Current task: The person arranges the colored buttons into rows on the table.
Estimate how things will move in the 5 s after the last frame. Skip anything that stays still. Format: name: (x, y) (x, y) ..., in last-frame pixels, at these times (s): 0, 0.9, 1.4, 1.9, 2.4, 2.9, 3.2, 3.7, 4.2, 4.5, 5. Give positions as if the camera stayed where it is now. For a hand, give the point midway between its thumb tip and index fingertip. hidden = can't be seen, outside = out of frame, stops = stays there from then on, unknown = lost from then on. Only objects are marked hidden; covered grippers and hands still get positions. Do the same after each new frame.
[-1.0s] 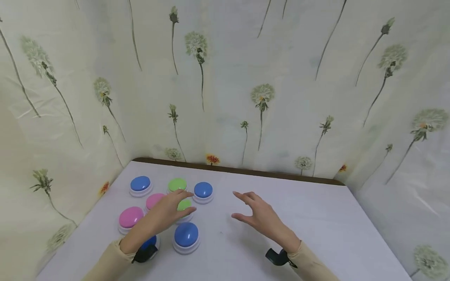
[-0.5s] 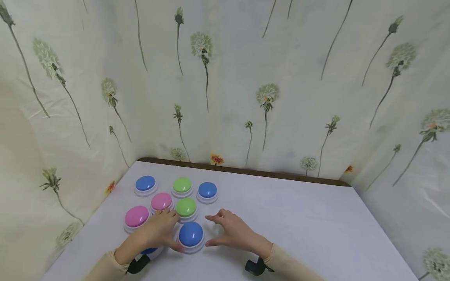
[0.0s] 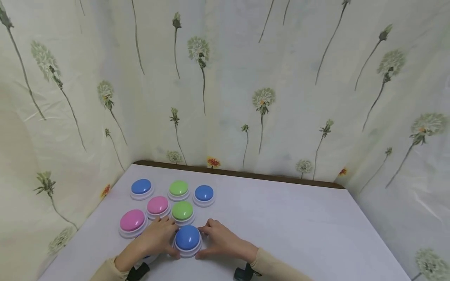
light blue button: (188, 240) (189, 240) (198, 235) (222, 222) (239, 211) (243, 205) (243, 203) stops
left hand: (190, 239) (192, 241) (200, 237) (223, 224) (240, 213) (244, 206) (245, 204) stops
right hand: (206, 240) (207, 240) (216, 235) (238, 223) (254, 213) (258, 206) (258, 203) stops

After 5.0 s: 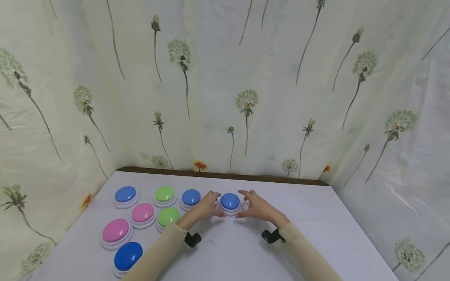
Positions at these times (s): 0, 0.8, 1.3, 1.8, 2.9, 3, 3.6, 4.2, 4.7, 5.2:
dark blue button: (129, 258) (129, 258) (129, 258) (129, 258) (129, 258) (129, 258) (128, 258) (142, 255) (172, 244) (217, 236)
left hand: (232, 202) (219, 234) (207, 257) (186, 264) (125, 259) (127, 259) (135, 259) (147, 255) (176, 241) (216, 235)
right hand: (244, 201) (225, 222) (216, 238) (202, 244) (161, 254) (160, 255) (153, 253) (164, 250) (190, 239) (231, 233)

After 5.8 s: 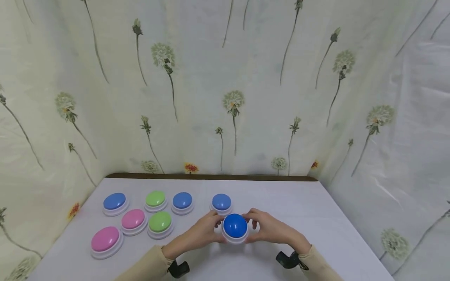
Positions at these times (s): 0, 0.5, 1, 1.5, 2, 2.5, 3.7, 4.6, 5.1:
dark blue button: (235, 228) (249, 224) (251, 219) (252, 212) (250, 205) stops
left hand: (237, 227) (250, 225) (253, 222) (254, 220) (253, 214) (251, 209) (225, 240) (165, 229) (157, 231)
right hand: (249, 226) (263, 222) (266, 217) (267, 215) (266, 208) (265, 207) (231, 219) (196, 224) (183, 226)

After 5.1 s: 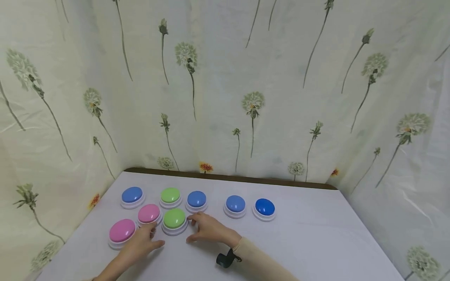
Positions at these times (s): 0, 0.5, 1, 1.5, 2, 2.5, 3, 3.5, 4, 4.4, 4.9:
green button: (174, 220) (174, 221) (175, 221) (180, 223) (201, 223) (231, 227) (261, 236) (281, 242) (291, 240) (291, 238) (296, 225)
left hand: (172, 228) (179, 225) (180, 225) (185, 227) (205, 226) (232, 229) (262, 237) (280, 245) (290, 243) (286, 244) (294, 235)
right hand: (197, 225) (194, 223) (192, 223) (197, 223) (219, 224) (247, 228) (276, 239) (295, 247) (305, 244) (306, 244) (311, 230)

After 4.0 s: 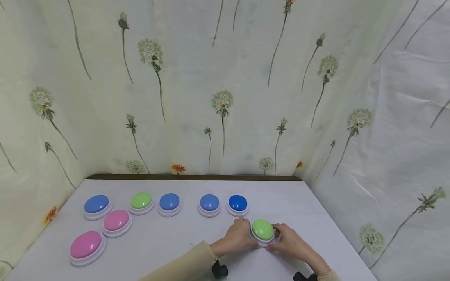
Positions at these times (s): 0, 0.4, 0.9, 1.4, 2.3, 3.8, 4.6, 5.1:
green button: (262, 231) (263, 229) (267, 217) (266, 207) stops
left hand: (262, 234) (259, 236) (266, 226) (265, 215) (266, 223) (177, 210) (173, 207) (173, 210)
right hand: (275, 234) (277, 233) (281, 220) (281, 209) (274, 205) (194, 208) (184, 203) (183, 207)

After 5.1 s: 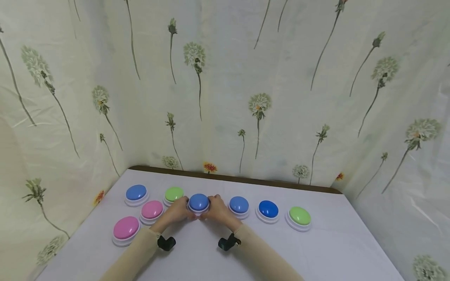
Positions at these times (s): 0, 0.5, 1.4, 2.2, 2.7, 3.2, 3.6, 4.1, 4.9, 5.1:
light blue button: (198, 204) (199, 205) (236, 215) (289, 249) (316, 261) (326, 260) (333, 251) (335, 234) (332, 226) (332, 226)
left hand: (204, 207) (205, 210) (239, 220) (288, 251) (313, 261) (323, 261) (329, 255) (337, 250) (333, 253) (326, 260)
right hand: (213, 205) (214, 206) (249, 218) (299, 251) (327, 265) (339, 266) (348, 258) (350, 243) (344, 239) (334, 246)

